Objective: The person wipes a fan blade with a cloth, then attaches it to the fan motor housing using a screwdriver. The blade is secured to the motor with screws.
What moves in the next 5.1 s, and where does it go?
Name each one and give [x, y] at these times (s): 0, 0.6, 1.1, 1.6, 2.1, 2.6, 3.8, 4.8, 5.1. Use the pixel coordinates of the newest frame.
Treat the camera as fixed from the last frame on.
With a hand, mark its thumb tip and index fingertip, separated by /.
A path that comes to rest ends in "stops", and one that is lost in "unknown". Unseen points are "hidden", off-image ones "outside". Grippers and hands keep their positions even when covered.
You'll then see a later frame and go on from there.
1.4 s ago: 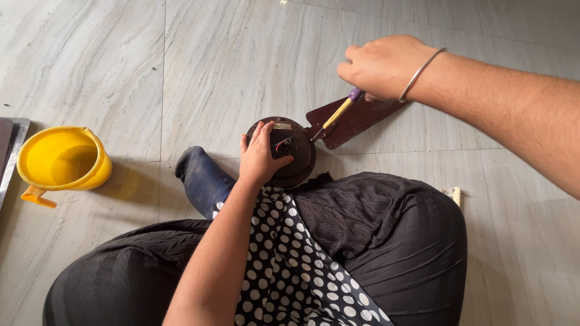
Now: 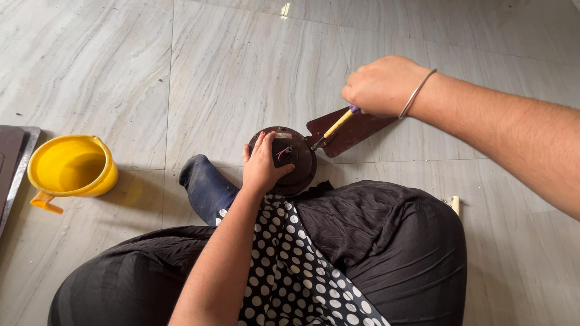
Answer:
yellow screwdriver with purple handle: [341, 121] [344, 121] [340, 119] [338, 116] [338, 116] [340, 119] [339, 117] [316, 129] [313, 117]
dark maroon fan blade: [359, 126] [359, 126] [359, 126] [359, 126] [359, 126] [359, 126] [359, 126] [372, 122] [378, 110]
left hand: [293, 169]/[272, 134] [293, 168]/[272, 134] [293, 167]/[272, 133] [293, 166]/[272, 132] [294, 167]/[273, 133] [293, 167]/[273, 133] [293, 168]/[274, 135] [292, 115]/[291, 115] [303, 135]/[302, 134]
right hand: [360, 106]/[367, 100] [361, 106]/[365, 95] [364, 99]/[375, 102] [355, 99]/[365, 101] [362, 98]/[373, 100] [357, 99]/[365, 101] [357, 104]/[358, 96] [320, 111]/[330, 111] [327, 102]/[337, 108]

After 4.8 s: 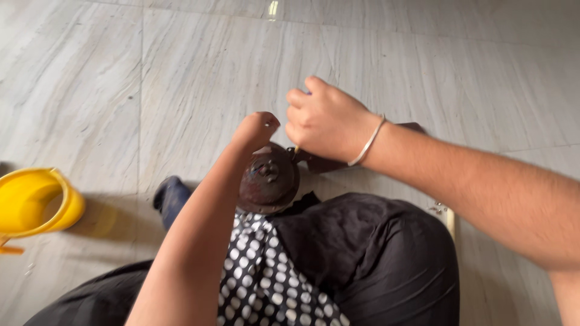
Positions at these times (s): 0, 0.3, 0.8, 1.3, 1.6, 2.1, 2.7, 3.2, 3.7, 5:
yellow screwdriver with purple handle: [297, 149] [294, 136] [300, 122] [298, 119] [295, 117] [296, 117] [312, 113] [317, 121] [304, 115] [311, 114]
dark maroon fan blade: [358, 147] [366, 123] [338, 98] [321, 89] [300, 81] [300, 81] [294, 72] [295, 72] [292, 71] [295, 67]
round dark brown fan motor housing: [265, 177] [265, 177] [262, 170] [265, 169] [266, 171] [264, 165] [267, 170] [268, 173] stops
left hand: [277, 123]/[276, 123] [292, 141]/[291, 140] [291, 133]/[288, 135] [294, 131]/[284, 127] [285, 124]/[278, 122] [290, 122]/[283, 125] [283, 119]/[277, 124] stops
right hand: [301, 129]/[312, 129] [308, 118]/[320, 125] [315, 99]/[328, 109] [312, 95]/[325, 105] [311, 92]/[324, 104] [309, 91]/[322, 98] [327, 95]/[337, 92] [331, 123]/[350, 106] [321, 96]/[335, 98] [329, 95]/[343, 96]

